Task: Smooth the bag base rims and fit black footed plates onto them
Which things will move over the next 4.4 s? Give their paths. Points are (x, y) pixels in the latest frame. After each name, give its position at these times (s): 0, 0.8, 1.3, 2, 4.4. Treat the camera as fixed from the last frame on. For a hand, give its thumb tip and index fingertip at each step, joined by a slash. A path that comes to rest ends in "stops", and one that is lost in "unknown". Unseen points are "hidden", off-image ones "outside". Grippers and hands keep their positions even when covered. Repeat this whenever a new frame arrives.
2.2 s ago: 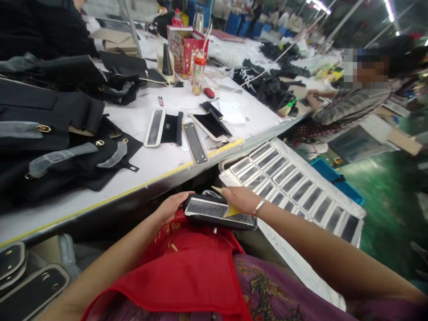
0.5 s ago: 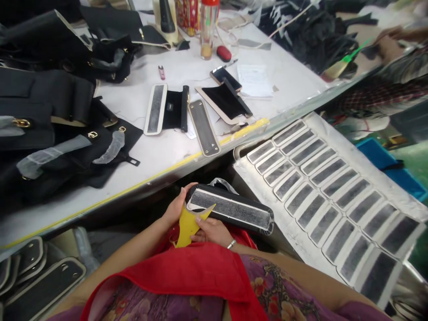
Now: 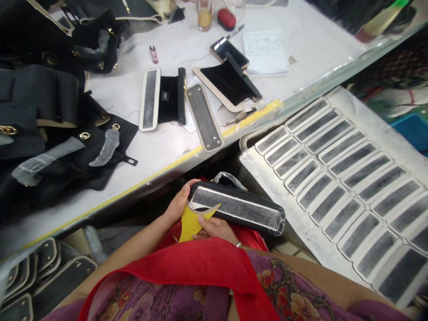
black handbag: (237, 209) (245, 213) (251, 225) (222, 230) (243, 242)
yellow plastic scraper: (191, 222) (194, 224) (198, 225) (176, 137) (177, 134)
left hand: (189, 184)/(200, 181) (210, 193)/(211, 178) (221, 191)/(218, 175) (193, 199)/(196, 187) (197, 235)/(211, 196)
right hand: (198, 216)/(194, 220) (201, 214)/(198, 219) (209, 220)/(205, 224) (179, 125)/(182, 131) unknown

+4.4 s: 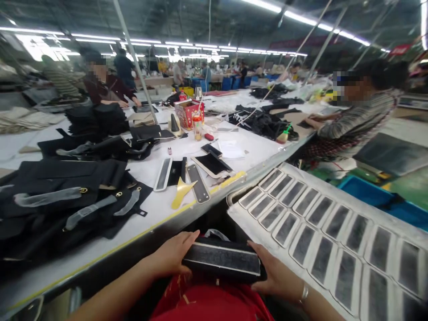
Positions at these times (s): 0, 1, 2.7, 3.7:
black handbag: (222, 260) (222, 255) (231, 263) (222, 261)
black footed base plate: (198, 183) (204, 189) (227, 257) (221, 255)
left hand: (190, 274)/(201, 233) (190, 213)/(186, 197) (218, 259)/(210, 233) (262, 283)/(258, 252)

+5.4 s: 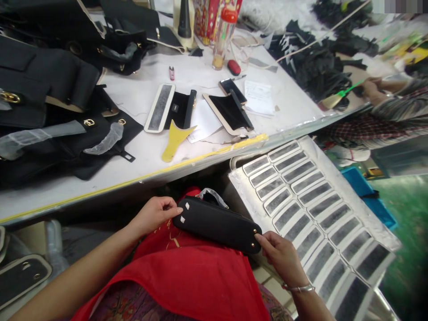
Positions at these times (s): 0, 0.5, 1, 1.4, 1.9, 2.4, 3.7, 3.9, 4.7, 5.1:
black handbag: (218, 228) (219, 229) (219, 229) (215, 227) (224, 231) (223, 229) (213, 227) (215, 225) (211, 225) (206, 222)
black footed base plate: (218, 226) (218, 228) (219, 230) (216, 224) (222, 229) (219, 227) (213, 226) (215, 225) (211, 225) (206, 221)
right hand: (257, 234)/(263, 247) (294, 217)/(286, 216) (288, 218)/(286, 217) (202, 237)/(209, 202) (184, 237)/(191, 200) (183, 236)/(188, 199) (227, 251)/(235, 212) (223, 252)/(229, 211) (225, 247)/(229, 212) (220, 244)/(226, 210)

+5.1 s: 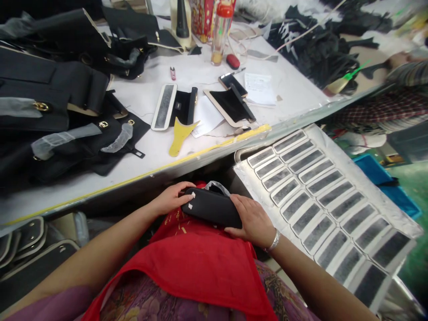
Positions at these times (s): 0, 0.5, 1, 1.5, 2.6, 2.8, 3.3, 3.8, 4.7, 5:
black handbag: (212, 209) (219, 213) (228, 214) (219, 210) (228, 208) (228, 207) (226, 210) (226, 210) (232, 215) (233, 217)
black footed base plate: (212, 208) (219, 212) (228, 214) (219, 210) (226, 208) (226, 207) (224, 209) (225, 209) (232, 214) (233, 216)
left hand: (193, 196)/(197, 189) (212, 196)/(213, 179) (230, 228)/(230, 195) (233, 229)/(232, 195) (190, 197)/(180, 204) (189, 196)/(178, 203) (188, 198)/(175, 202) (184, 201)/(176, 202) (214, 223)/(220, 198) (215, 224)/(221, 197)
right hand: (226, 228)/(229, 197) (238, 207)/(239, 191) (237, 202)/(242, 206) (234, 201)/(234, 197) (190, 216)/(199, 187) (190, 214)/(199, 187) (183, 215)/(191, 186) (182, 214)/(189, 186) (253, 219)/(252, 206) (255, 221)/(254, 208)

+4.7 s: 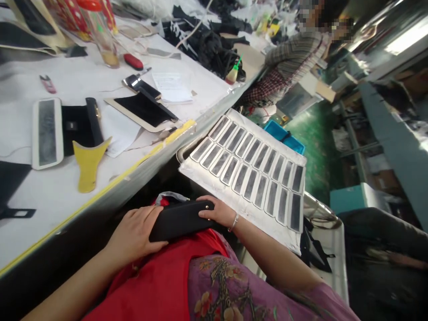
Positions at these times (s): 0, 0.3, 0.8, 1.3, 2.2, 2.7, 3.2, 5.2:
black handbag: (181, 221) (182, 223) (174, 227) (175, 225) (170, 223) (166, 221) (155, 234) (173, 229)
black footed base plate: (181, 220) (182, 222) (174, 225) (175, 223) (170, 222) (164, 221) (155, 233) (173, 227)
right hand: (199, 215)/(197, 201) (201, 216)/(200, 202) (212, 208)/(205, 202) (214, 209)/(209, 200) (159, 241)/(152, 213) (136, 228)/(126, 215) (141, 235)/(141, 203) (210, 204)/(205, 212)

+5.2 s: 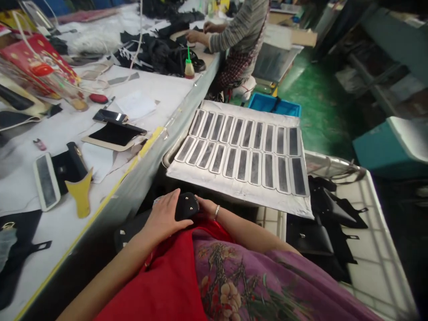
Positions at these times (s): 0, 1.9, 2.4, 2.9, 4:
black handbag: (155, 225) (71, 224) outside (88, 302) (78, 316)
black footed base plate: (155, 223) (18, 257) outside (93, 299) (91, 306)
left hand: (189, 220)/(179, 190) (10, 247)/outside outside outside (41, 238)/(60, 212)

